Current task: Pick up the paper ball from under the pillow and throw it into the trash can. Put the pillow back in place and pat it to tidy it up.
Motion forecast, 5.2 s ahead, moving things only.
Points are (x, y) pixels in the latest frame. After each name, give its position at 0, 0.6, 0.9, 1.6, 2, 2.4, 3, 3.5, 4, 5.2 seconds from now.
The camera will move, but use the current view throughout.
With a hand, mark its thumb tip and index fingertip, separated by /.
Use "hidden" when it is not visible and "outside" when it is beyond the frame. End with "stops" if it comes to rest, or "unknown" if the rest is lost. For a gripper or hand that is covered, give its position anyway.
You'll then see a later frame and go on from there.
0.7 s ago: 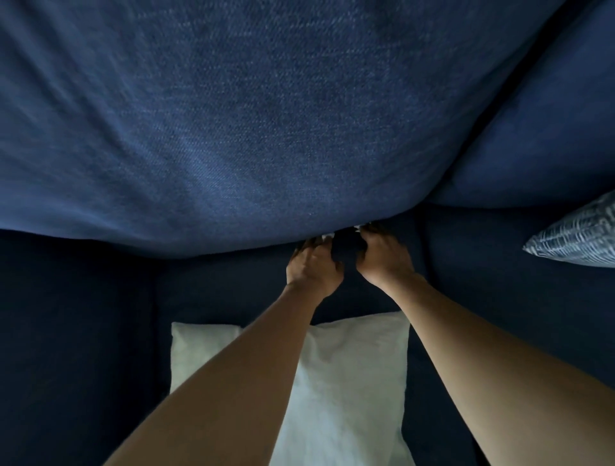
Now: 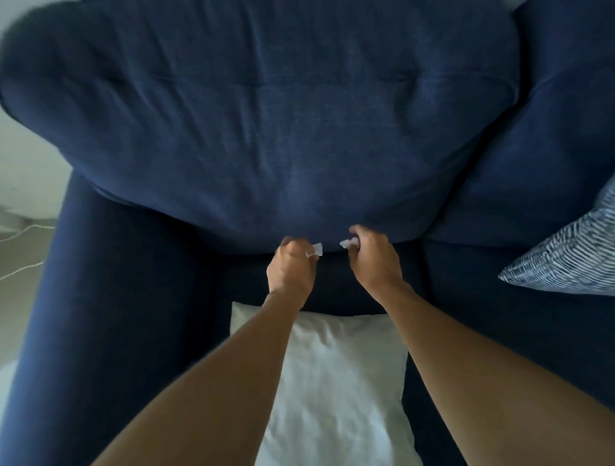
small crumpled white paper: (315, 250) (100, 336) outside outside outside hidden hidden hidden hidden hidden
small crumpled white paper: (349, 243) (136, 319) outside outside outside hidden hidden hidden hidden hidden
white square pillow: (327, 389) (327, 389) (327, 389) (327, 389) (327, 389) (327, 389) (327, 389) (318, 399) (309, 342) (307, 242)
left hand: (311, 252)/(309, 249) (93, 337)/(102, 333) outside outside outside outside (171, 344)/(167, 327) (266, 378)/(235, 353) (266, 336)/(234, 324) (280, 235)/(237, 173)
right hand: (355, 242)/(350, 235) (149, 314)/(137, 313) outside outside outside outside (211, 328)/(224, 297) (329, 369)/(396, 373) (351, 340)/(347, 353) (336, 233)/(354, 187)

